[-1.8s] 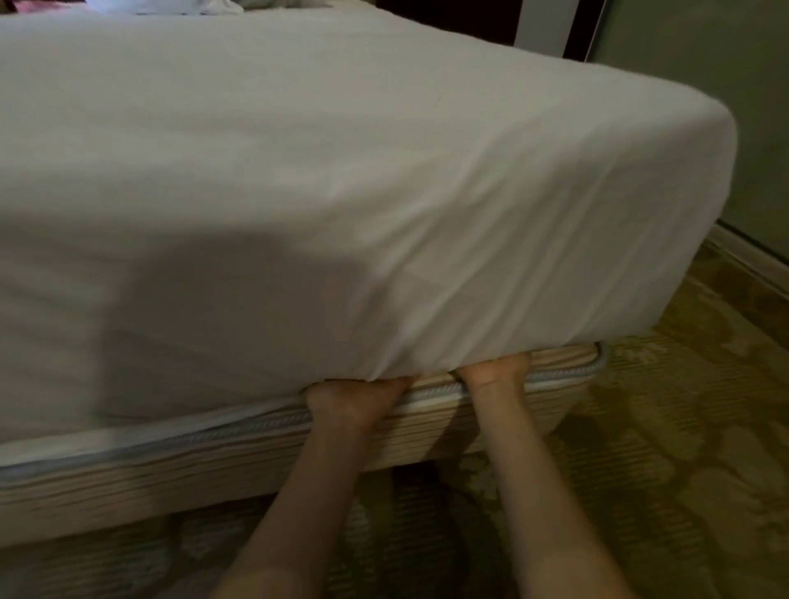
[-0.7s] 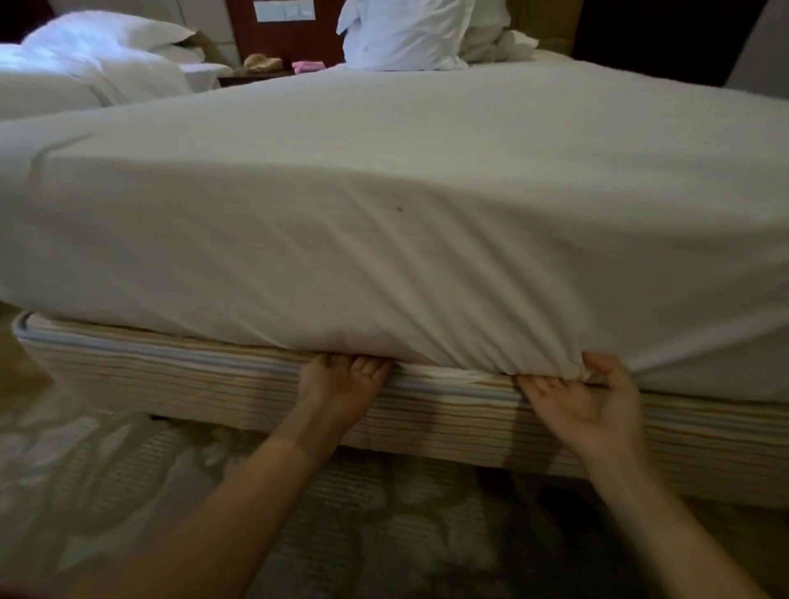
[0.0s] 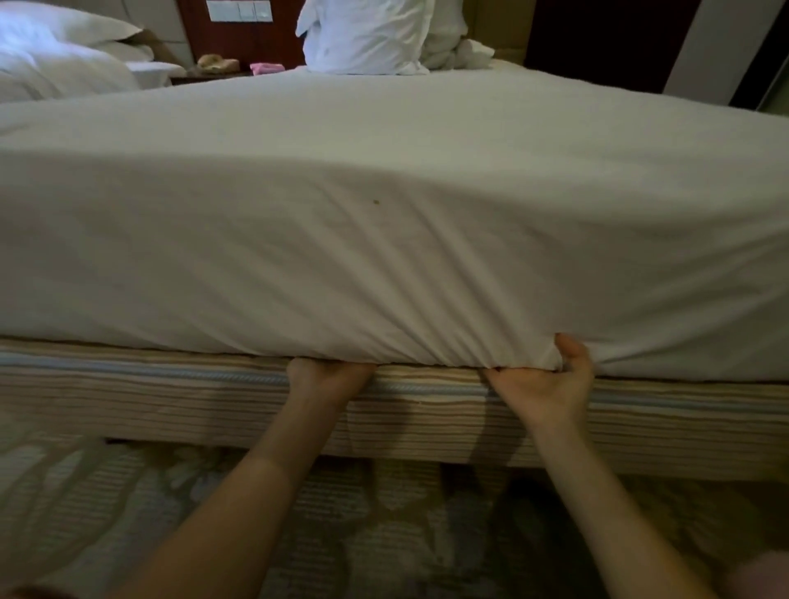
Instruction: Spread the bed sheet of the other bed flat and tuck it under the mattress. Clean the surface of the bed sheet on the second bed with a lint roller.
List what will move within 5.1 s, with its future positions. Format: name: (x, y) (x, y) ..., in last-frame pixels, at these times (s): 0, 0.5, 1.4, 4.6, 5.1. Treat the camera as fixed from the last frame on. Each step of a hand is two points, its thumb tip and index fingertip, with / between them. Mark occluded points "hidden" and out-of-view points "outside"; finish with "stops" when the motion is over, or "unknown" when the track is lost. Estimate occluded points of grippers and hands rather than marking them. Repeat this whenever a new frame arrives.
white bed sheet: (394, 204) (370, 196) (389, 211) stops
left hand: (321, 323)/(354, 305) (350, 313)/(356, 346) (281, 119)/(285, 118) outside outside
right hand: (549, 328)/(526, 309) (556, 321)/(528, 295) (359, 111)/(373, 123) outside outside

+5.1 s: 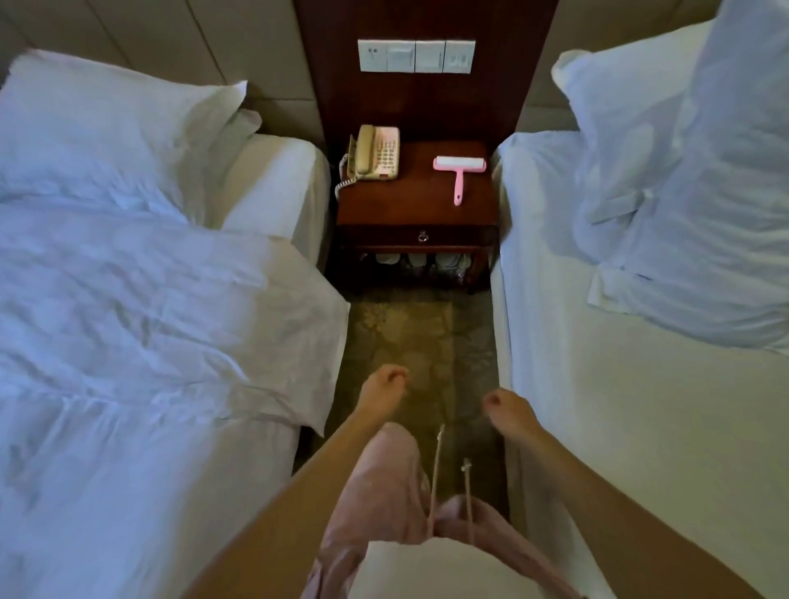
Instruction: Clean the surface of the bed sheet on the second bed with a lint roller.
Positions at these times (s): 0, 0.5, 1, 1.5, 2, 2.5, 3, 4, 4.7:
pink lint roller: (460, 172) (460, 172) (460, 172) (467, 165) (539, 225) (672, 452) (717, 505) outside outside
left hand: (403, 378)/(411, 378) (412, 240)/(419, 248) (429, 185)/(435, 179) (436, 216)/(445, 209) (489, 230)/(500, 225) (583, 381)/(597, 389) (677, 417)/(678, 415) (692, 383)/(704, 375) (708, 357)/(716, 344)
right hand: (484, 401)/(479, 403) (493, 253)/(490, 244) (456, 171)/(466, 176) (462, 177)/(465, 178) (523, 233)/(526, 234) (631, 442)/(641, 445) (687, 498)/(691, 495) outside outside

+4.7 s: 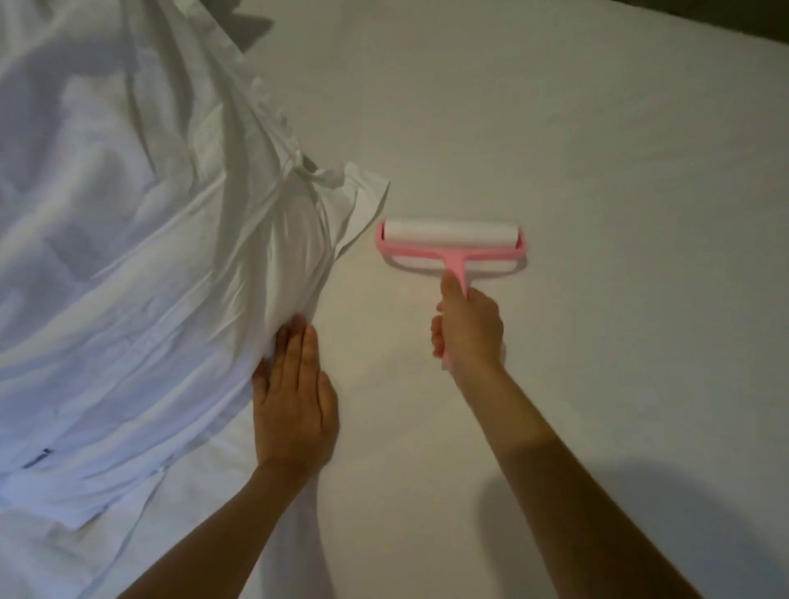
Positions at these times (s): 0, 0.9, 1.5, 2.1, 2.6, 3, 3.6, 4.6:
pink lint roller: (452, 254) (358, 322) (583, 319) (649, 361) (649, 392) outside outside outside
left hand: (317, 372)/(302, 331) (281, 458)/(248, 414) (380, 432)/(355, 382) (464, 406)/(441, 359) (462, 408)/(443, 359) (558, 408)/(534, 354) (585, 454)/(561, 400) (669, 561)/(645, 488)
right hand: (448, 272)/(434, 303) (362, 335)/(351, 370) (575, 335)/(550, 365) (626, 385)/(604, 423) (629, 428)/(611, 475) outside outside/(779, 459) outside

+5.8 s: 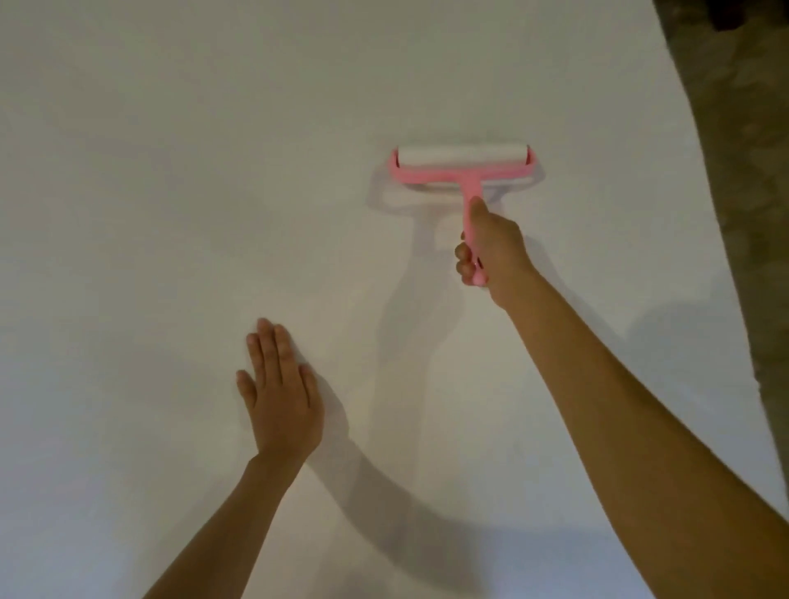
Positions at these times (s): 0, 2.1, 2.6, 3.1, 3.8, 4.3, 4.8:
pink lint roller: (467, 174) hidden (196, 350) (191, 320) (219, 410) (469, 357) (721, 374)

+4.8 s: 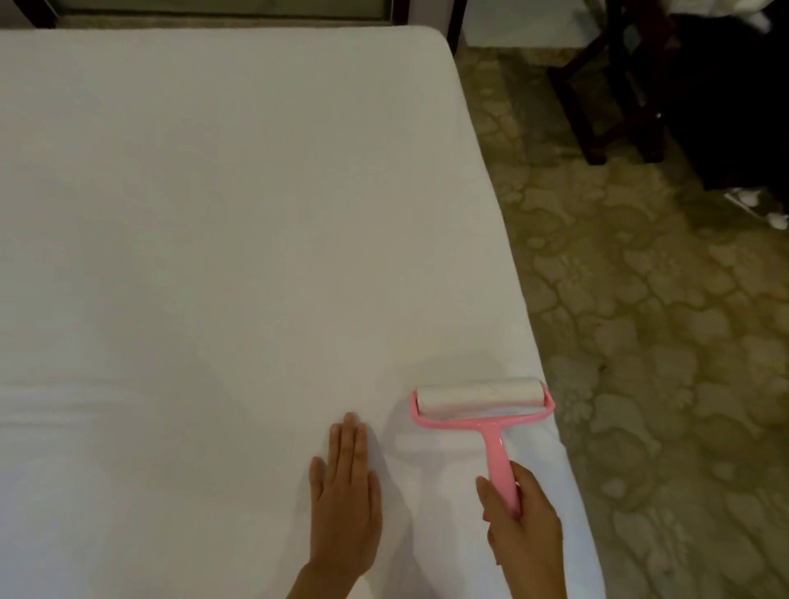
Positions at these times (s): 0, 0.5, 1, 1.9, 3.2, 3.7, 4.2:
pink lint roller: (487, 422) (488, 438) (460, 212) (743, 52) outside outside outside
left hand: (366, 472)/(358, 425) (352, 476)/(344, 433) (405, 413)/(386, 383) (648, 159)/(592, 166) outside outside outside
right hand: (475, 480)/(486, 465) (489, 479)/(482, 497) (459, 225)/(454, 239) (758, 74)/(755, 86) outside unknown

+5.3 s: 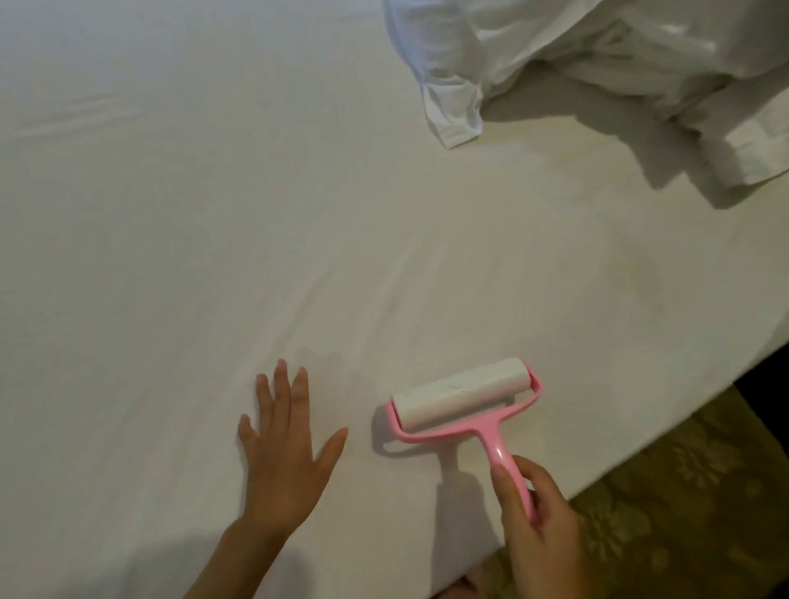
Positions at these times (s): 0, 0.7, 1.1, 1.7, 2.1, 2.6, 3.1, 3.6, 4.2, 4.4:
pink lint roller: (477, 420) (469, 361) (384, 166) (450, 458) (276, 272) (264, 275) outside (104, 476) outside outside
left hand: (344, 418)/(296, 367) (406, 404)/(320, 334) (388, 407)/(285, 349) (266, 416)/(227, 395) (220, 456)/(191, 443) (164, 513)/(134, 482) (73, 585)/(66, 531) outside outside outside
right hand: (485, 477)/(491, 476) (477, 392)/(474, 394) (386, 169)/(388, 193) (452, 493)/(441, 475) (288, 288)/(294, 311) (274, 287)/(286, 317) (359, 514)/(383, 504) (119, 516)/(115, 536) outside outside

